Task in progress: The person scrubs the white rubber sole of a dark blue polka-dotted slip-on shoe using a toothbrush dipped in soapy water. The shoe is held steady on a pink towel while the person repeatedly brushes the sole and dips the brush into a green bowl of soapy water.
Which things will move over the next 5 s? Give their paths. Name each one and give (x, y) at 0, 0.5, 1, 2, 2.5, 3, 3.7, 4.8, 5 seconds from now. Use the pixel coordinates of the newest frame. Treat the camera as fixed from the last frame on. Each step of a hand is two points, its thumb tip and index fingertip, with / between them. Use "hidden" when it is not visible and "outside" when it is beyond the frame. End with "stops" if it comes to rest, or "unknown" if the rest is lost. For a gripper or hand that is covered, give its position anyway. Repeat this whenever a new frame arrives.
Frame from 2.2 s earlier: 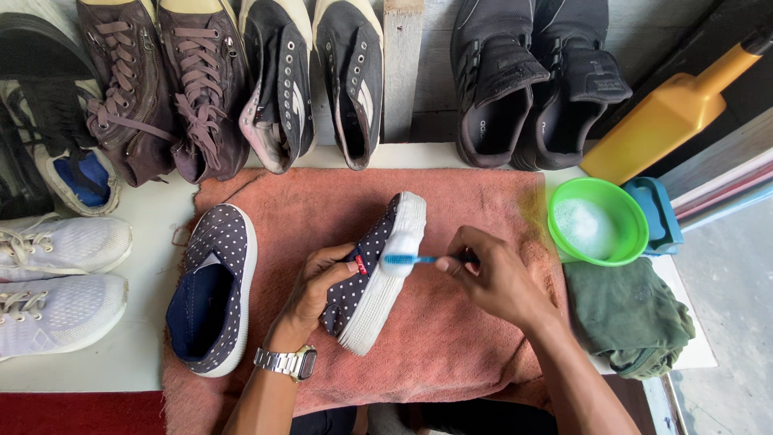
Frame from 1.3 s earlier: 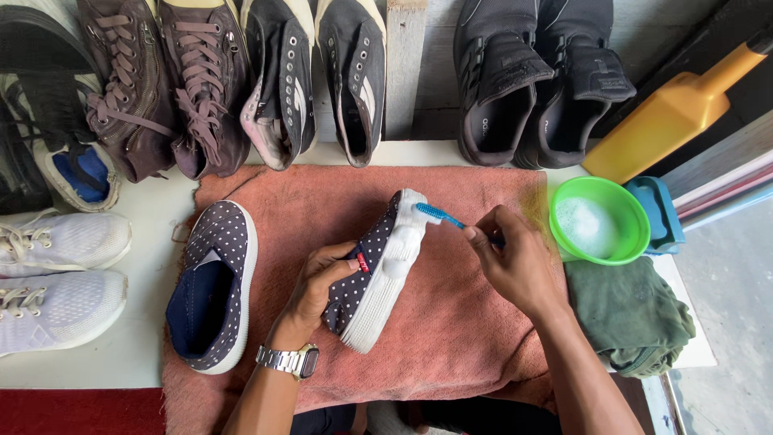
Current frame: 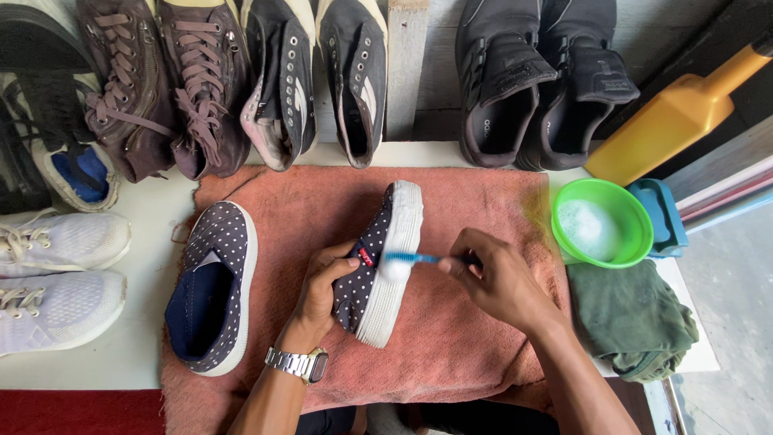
blue toothbrush: (430, 259) (445, 240) (431, 260) (432, 251) (422, 268) (418, 278) (416, 284) (413, 298) (417, 300)
right hand: (446, 261)/(455, 260) (455, 248)/(464, 246) (447, 264)/(455, 262) (444, 261)/(453, 259) (441, 272)/(447, 269) (438, 279)/(443, 276) (433, 284)/(440, 279) (432, 294)/(437, 291) (429, 303)/(438, 297)

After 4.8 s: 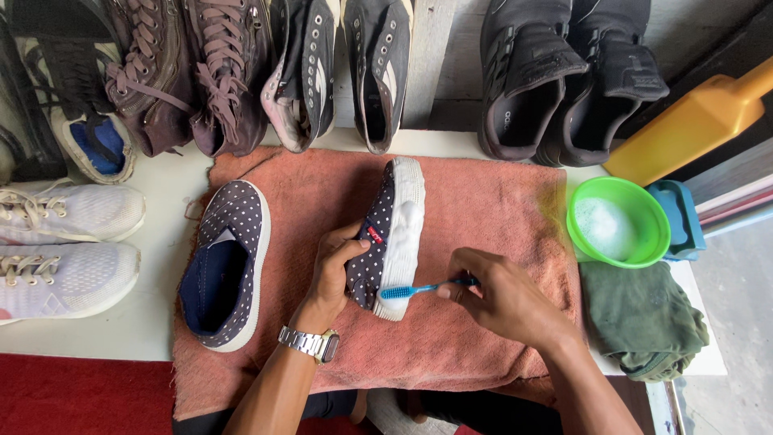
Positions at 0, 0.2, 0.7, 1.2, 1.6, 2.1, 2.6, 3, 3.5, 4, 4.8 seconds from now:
dark blue polka-dot slip-on shoe: (388, 239) (389, 241) (388, 240) (387, 240) (389, 238) (389, 241) (389, 238) (390, 239) (389, 240) (387, 252) (386, 269)
blue toothbrush: (428, 288) (431, 289) (438, 272) (423, 292) (427, 287) (435, 276) (427, 306) (425, 305) (428, 284) (427, 276) (431, 270)
left hand: (372, 247)/(379, 243) (373, 247)/(381, 243) (371, 248)/(380, 244) (372, 249)/(383, 241) (374, 247)/(382, 240) (375, 249)/(383, 242) (369, 243)/(381, 240) (370, 244)/(383, 240) (374, 246)/(383, 239) (364, 257)/(378, 251) (359, 265)/(376, 259)
right hand: (447, 284)/(452, 281) (443, 293)/(453, 287) (450, 281)/(456, 278) (440, 292)/(451, 289) (445, 294)/(451, 290) (451, 282)/(459, 277) (444, 310)/(462, 300) (445, 310)/(460, 304) (448, 295)/(458, 291) (450, 282)/(460, 280) (453, 280)/(463, 276)

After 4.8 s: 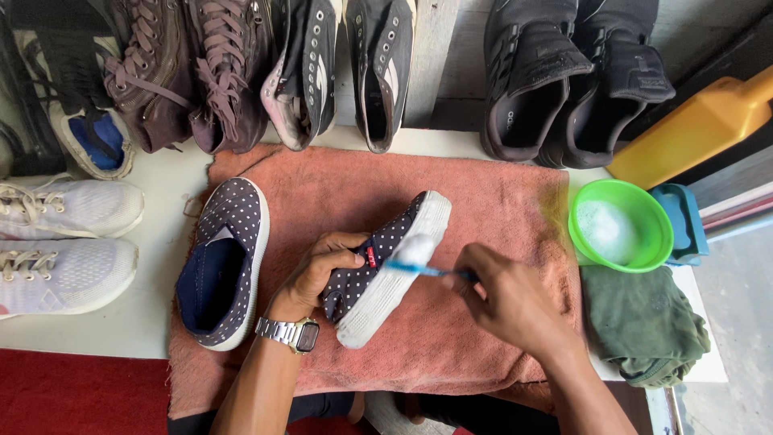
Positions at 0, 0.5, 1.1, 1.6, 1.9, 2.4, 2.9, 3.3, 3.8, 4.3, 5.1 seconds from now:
blue toothbrush: (430, 271) (463, 239) (473, 229) (476, 218) (475, 218) (480, 216) (485, 213) (481, 220) (472, 226) (473, 224) (476, 216)
right hand: (452, 281)/(463, 277) (473, 256)/(480, 253) (480, 245)/(486, 246) (484, 230)/(490, 234) (483, 228)/(489, 232) (488, 224)/(491, 231) (494, 221)/(498, 231) (490, 228)/(496, 236) (483, 232)/(490, 240) (481, 235)/(489, 242) (482, 227)/(489, 233)

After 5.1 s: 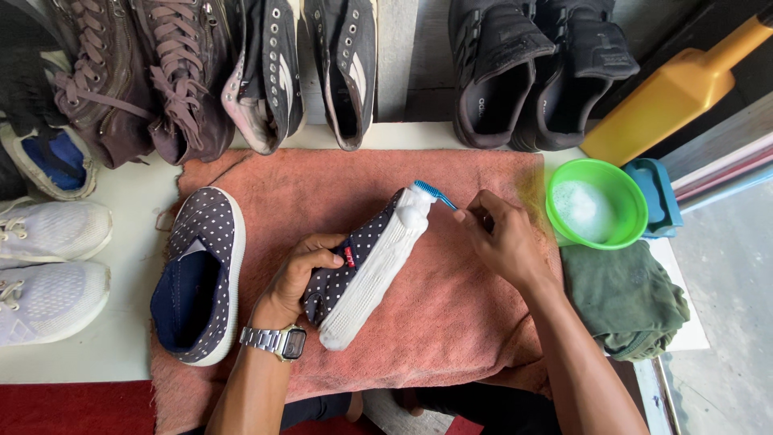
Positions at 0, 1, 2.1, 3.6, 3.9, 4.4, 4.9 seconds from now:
blue toothbrush: (453, 207) (454, 208) (445, 219) (436, 229) (426, 237) (437, 227) (432, 231)
right hand: (459, 217)/(467, 222) (461, 222)/(467, 227) (454, 220)/(461, 229) (446, 237)/(455, 236) stops

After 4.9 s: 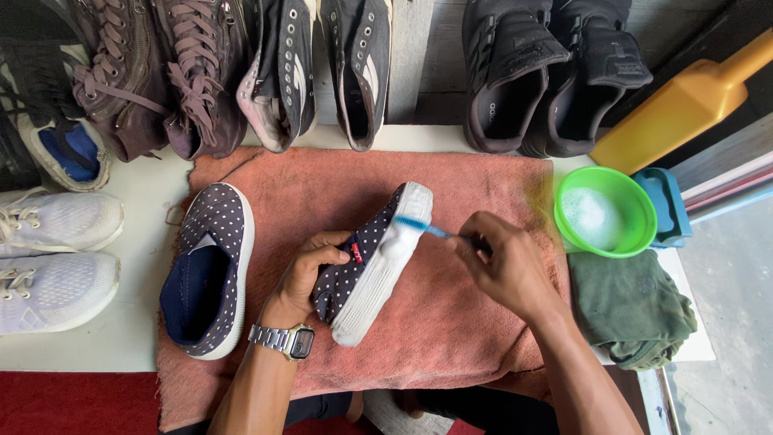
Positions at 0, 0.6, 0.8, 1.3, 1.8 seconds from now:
blue toothbrush: (441, 233) (425, 254) (440, 232) (436, 241) (416, 268)
right hand: (453, 244)/(461, 243) (442, 263)/(452, 260) (452, 252)/(458, 248) (447, 252)/(458, 250) (433, 268)/(442, 267)

